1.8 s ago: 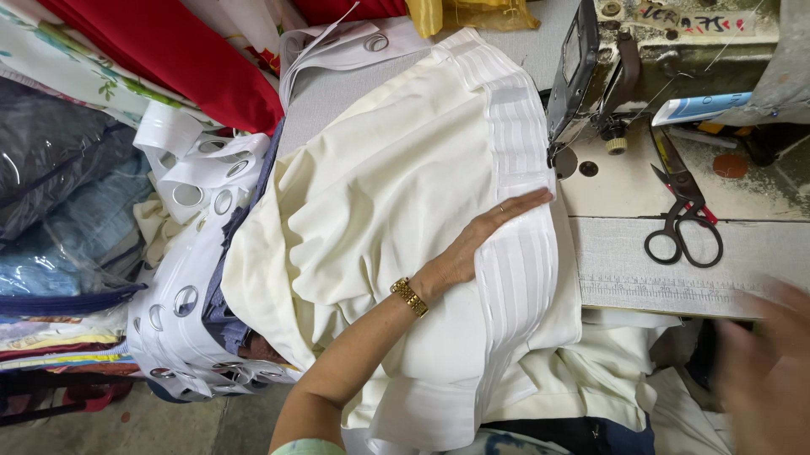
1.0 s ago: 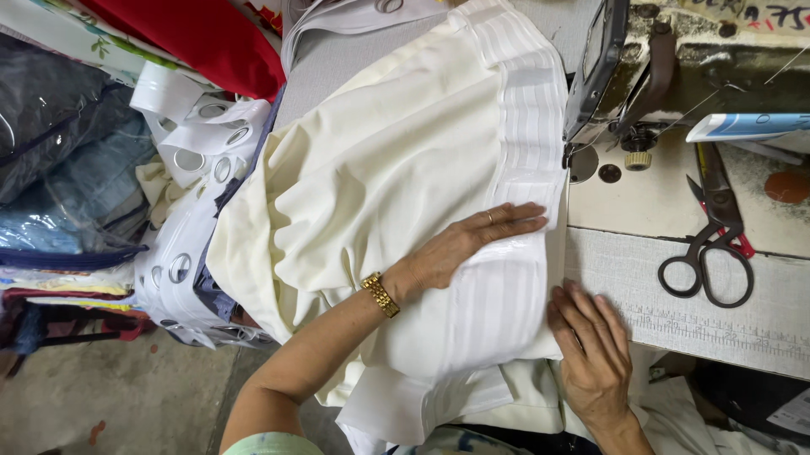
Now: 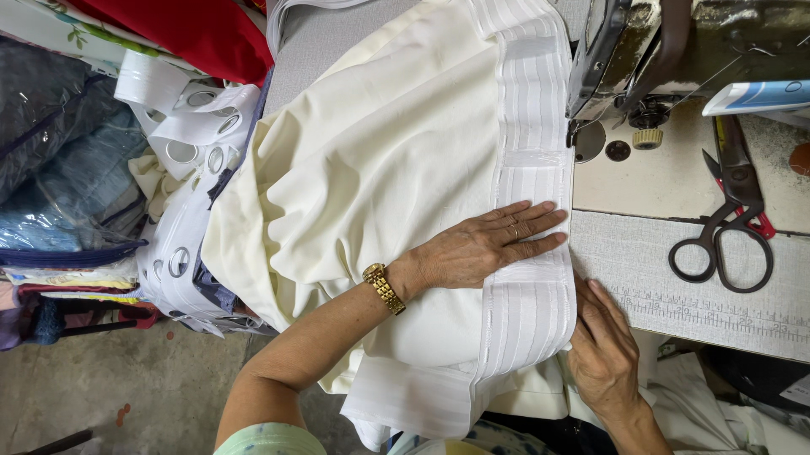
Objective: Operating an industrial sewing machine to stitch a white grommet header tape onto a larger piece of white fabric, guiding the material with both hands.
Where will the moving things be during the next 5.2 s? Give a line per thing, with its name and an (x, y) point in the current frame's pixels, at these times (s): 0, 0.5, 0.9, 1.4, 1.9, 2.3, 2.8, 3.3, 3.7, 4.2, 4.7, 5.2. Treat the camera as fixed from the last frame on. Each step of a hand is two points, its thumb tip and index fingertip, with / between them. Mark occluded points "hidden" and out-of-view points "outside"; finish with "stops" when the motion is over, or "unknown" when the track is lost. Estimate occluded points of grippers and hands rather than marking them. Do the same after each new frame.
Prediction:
cream-white curtain fabric: (386, 183) (377, 178) (374, 181) (371, 181) (374, 168) (374, 155) (371, 159) (367, 156) (358, 180) (365, 188) (374, 188) (381, 184)
white striped header tape: (532, 221) (531, 202) (528, 194) (526, 182) (531, 163) (533, 155) (539, 150) (536, 170) (523, 210) (520, 237) (524, 234) (529, 223)
left hand: (527, 262)/(564, 236) (531, 280)/(570, 255) (520, 262)/(564, 253) (515, 245)/(564, 237) (524, 221)/(568, 210) (527, 197)/(569, 186) (512, 172)/(570, 159) (512, 156)/(567, 153) (426, 234)/(423, 172) (489, 242)/(556, 246) (508, 274)/(552, 259) (515, 267)/(560, 264)
right hand: (575, 312)/(559, 301) (563, 325)/(559, 301) (562, 327)/(552, 308) (569, 309)/(559, 294) (594, 286)/(568, 264) (592, 260)/(568, 235) (597, 236)/(571, 209) (596, 220)/(561, 186) (567, 222)/(546, 190) (567, 294)/(545, 278) (550, 328)/(554, 303) (554, 327)/(560, 303)

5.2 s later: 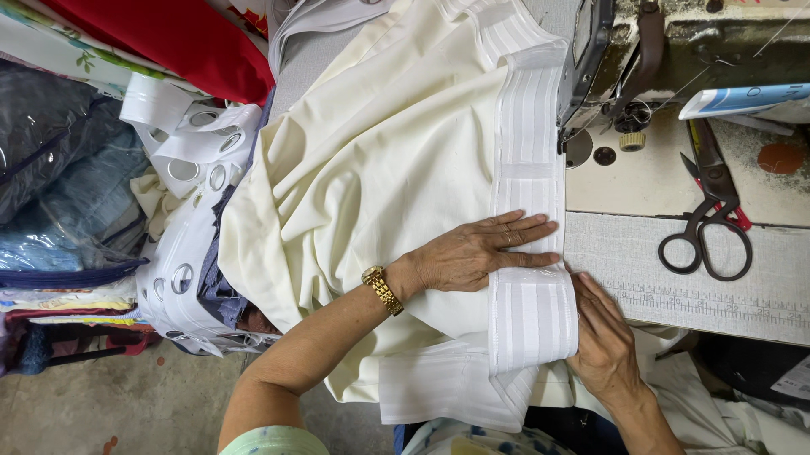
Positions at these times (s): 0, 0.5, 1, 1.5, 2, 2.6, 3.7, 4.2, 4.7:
cream-white curtain fabric: (386, 190) (390, 187) (382, 192) (374, 192) (374, 182) (374, 172) (386, 202) (369, 200) (373, 201)
white striped header tape: (528, 221) (528, 219) (521, 210) (519, 193) (523, 188) (526, 181) (506, 209) (496, 241) (517, 244)
left hand: (516, 264)/(559, 258) (492, 255)/(557, 258) (493, 266)/(559, 254) (498, 258)/(556, 242) (504, 229)/(561, 213) (511, 201)/(561, 175) (406, 171)/(414, 127) (442, 250)/(496, 230) (513, 287)/(536, 248)
right hand: (556, 318)/(561, 295) (557, 315)/(559, 292) (555, 333)/(551, 316) (566, 326)/(555, 302) (593, 286)/(561, 278) (587, 244)/(556, 228) (553, 221)/(537, 208) (539, 326)/(511, 316) (568, 342)/(547, 329)

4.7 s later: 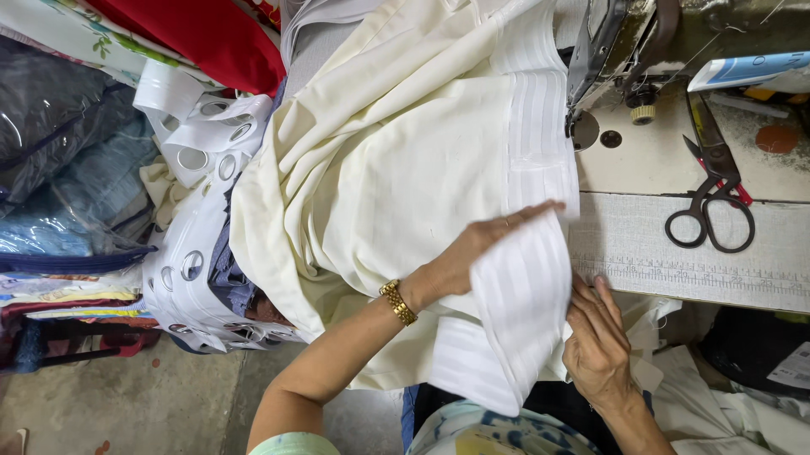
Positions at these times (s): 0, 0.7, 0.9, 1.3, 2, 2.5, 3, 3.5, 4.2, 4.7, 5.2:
cream-white curtain fabric: (392, 177) (398, 181) (397, 179) (392, 179) (386, 181) (379, 180) (378, 179) (368, 182) (376, 186) (396, 180) (400, 174)
white striped header tape: (534, 215) (537, 215) (536, 205) (533, 205) (528, 202) (529, 202) (524, 200) (521, 200) (527, 204) (527, 205) (542, 207)
left hand: (531, 256)/(552, 218) (517, 260)/(561, 248) (521, 270)/(557, 234) (517, 258)/(553, 234) (519, 261)/(550, 233) (503, 255)/(547, 231) (509, 258)/(545, 230) (524, 280)/(548, 235) (512, 264)/(549, 236) (518, 247)/(536, 191) (538, 259)/(569, 218)
right hand: (582, 313)/(560, 302) (601, 325)/(572, 314) (628, 280)/(628, 259) (583, 242)/(586, 227) (644, 242)/(632, 242) (577, 198)/(576, 196) (597, 251)/(602, 216) (586, 226)/(581, 232) (548, 321)/(563, 286) (642, 264)/(625, 242) (579, 278)/(567, 261)

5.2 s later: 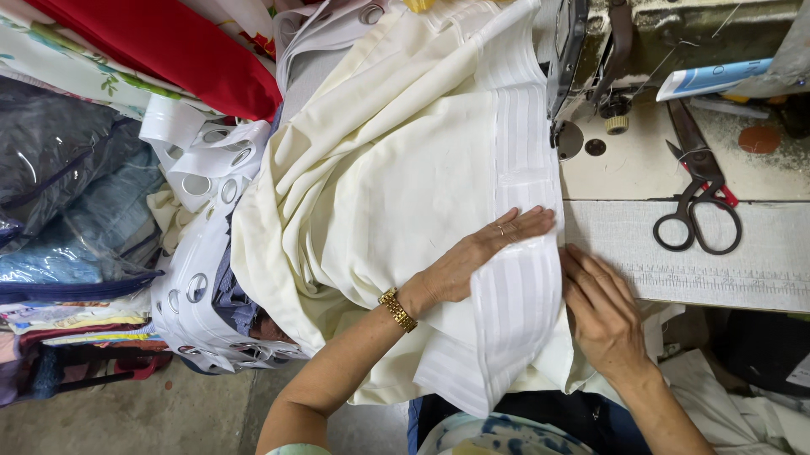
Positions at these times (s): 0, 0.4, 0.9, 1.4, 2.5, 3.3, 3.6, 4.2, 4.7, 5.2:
cream-white curtain fabric: (386, 190) (386, 188) (387, 187) (383, 189) (375, 183) (372, 172) (371, 174) (370, 181) (365, 176) (369, 171)
white striped header tape: (524, 215) (528, 216) (527, 212) (526, 211) (538, 213) (537, 205) (535, 206) (533, 207) (533, 208) (498, 192)
left hand: (522, 266)/(552, 225) (526, 277)/(555, 242) (526, 274)/(555, 243) (514, 267)/(554, 244) (543, 226)/(553, 221) (541, 223)/(552, 228) (535, 224)/(550, 215) (535, 242)/(545, 228) (476, 243)/(503, 172) (504, 212)/(521, 168)
right hand: (568, 283)/(555, 267) (561, 298)/(559, 277) (567, 297)/(559, 276) (566, 300)/(560, 287) (589, 241)/(594, 228) (589, 227)/(589, 223) (653, 222)/(653, 214) (713, 243)/(707, 234) (564, 257)/(582, 222) (566, 168)/(563, 142)

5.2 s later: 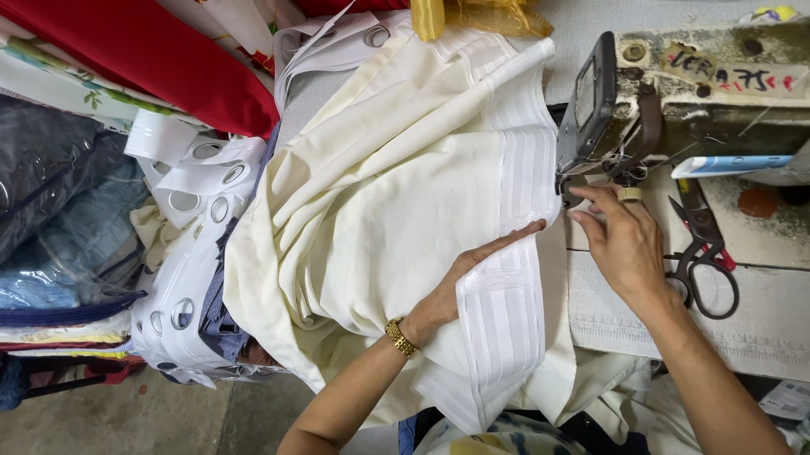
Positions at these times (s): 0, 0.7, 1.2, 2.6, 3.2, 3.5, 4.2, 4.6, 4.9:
cream-white curtain fabric: (380, 221) (376, 223) (378, 222) (374, 224) (377, 225) (387, 220) (392, 208) (392, 211) (385, 215)
white striped header tape: (513, 253) (496, 253) (493, 243) (488, 236) (502, 255) (533, 257) (534, 249) stops
left hand: (520, 277)/(537, 229) (502, 269)/(509, 224) (491, 265)/(496, 222) (486, 277)/(493, 239) (507, 274)/(516, 236) (530, 301)/(561, 264) (514, 290)/(561, 268) (520, 288)/(560, 270) (537, 311)/(567, 279)
right hand: (575, 218)/(574, 193) (614, 230)/(591, 216) (560, 217)/(556, 222) (554, 205)/(555, 204) (561, 287)/(562, 255) (577, 313)/(574, 283) (578, 315)/(569, 296) (577, 317)/(569, 300) (573, 326)/(566, 306)

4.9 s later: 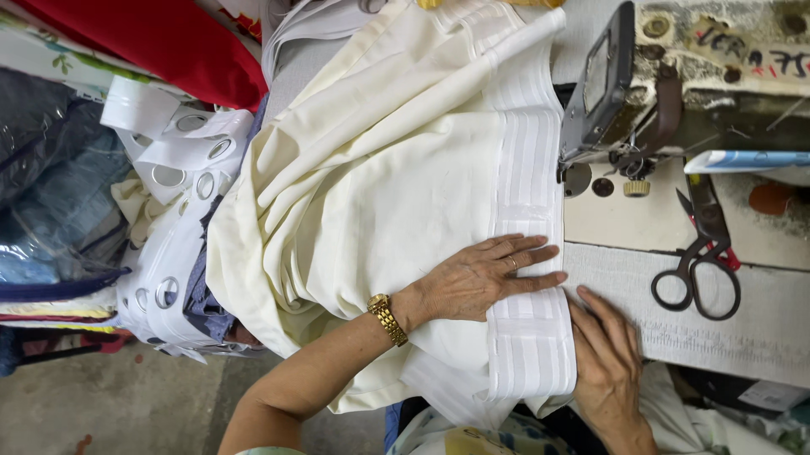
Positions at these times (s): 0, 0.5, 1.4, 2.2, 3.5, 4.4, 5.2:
cream-white curtain fabric: (373, 202) (369, 203) (367, 198) (367, 195) (392, 208) (379, 205) (382, 206)
white striped header tape: (526, 240) (523, 228) (523, 208) (524, 220) (530, 239) stops
left hand: (530, 309)/(563, 278) (524, 296)/(559, 266) (516, 238)/(556, 218) (505, 220)/(558, 195) (528, 316)/(559, 276) (519, 302)/(550, 268) (522, 303)/(556, 274)
right hand: (566, 328)/(559, 307) (567, 316)/(557, 296) (558, 273)/(552, 245) (571, 305)/(555, 264) (571, 328)/(559, 311) (583, 345)/(551, 323) (582, 341)/(556, 334)

